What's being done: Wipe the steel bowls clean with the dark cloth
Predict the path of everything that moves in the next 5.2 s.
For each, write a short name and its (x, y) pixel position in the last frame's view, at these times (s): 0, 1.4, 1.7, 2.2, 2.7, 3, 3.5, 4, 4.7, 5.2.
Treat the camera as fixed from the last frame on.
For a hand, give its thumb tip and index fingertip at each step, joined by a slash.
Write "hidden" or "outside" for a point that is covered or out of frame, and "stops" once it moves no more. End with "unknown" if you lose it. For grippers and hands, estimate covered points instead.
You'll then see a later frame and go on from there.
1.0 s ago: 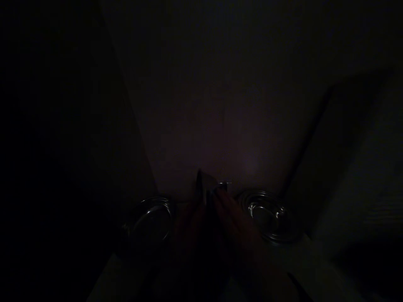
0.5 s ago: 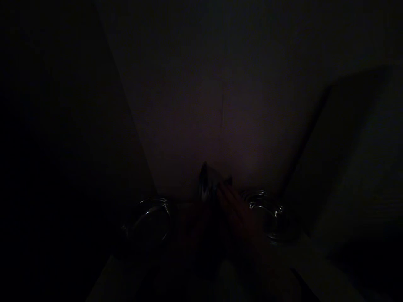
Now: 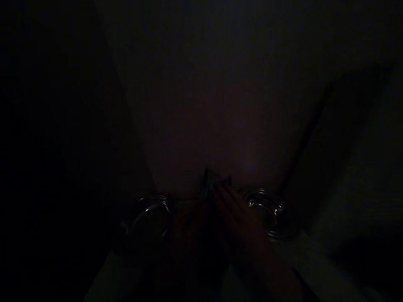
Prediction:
dark cloth: (213, 225) (217, 232) (214, 231) (211, 235) (225, 237) (212, 228) (219, 232) (210, 216) (212, 235) (209, 227)
right hand: (218, 216)/(211, 191) (220, 206)/(212, 184) (217, 211)/(210, 188) (212, 200)/(203, 178) (223, 194)/(215, 175) (215, 208)/(209, 183) (221, 202)/(214, 180) (211, 217)/(199, 197) (212, 208)/(208, 187) (210, 214)/(204, 193)

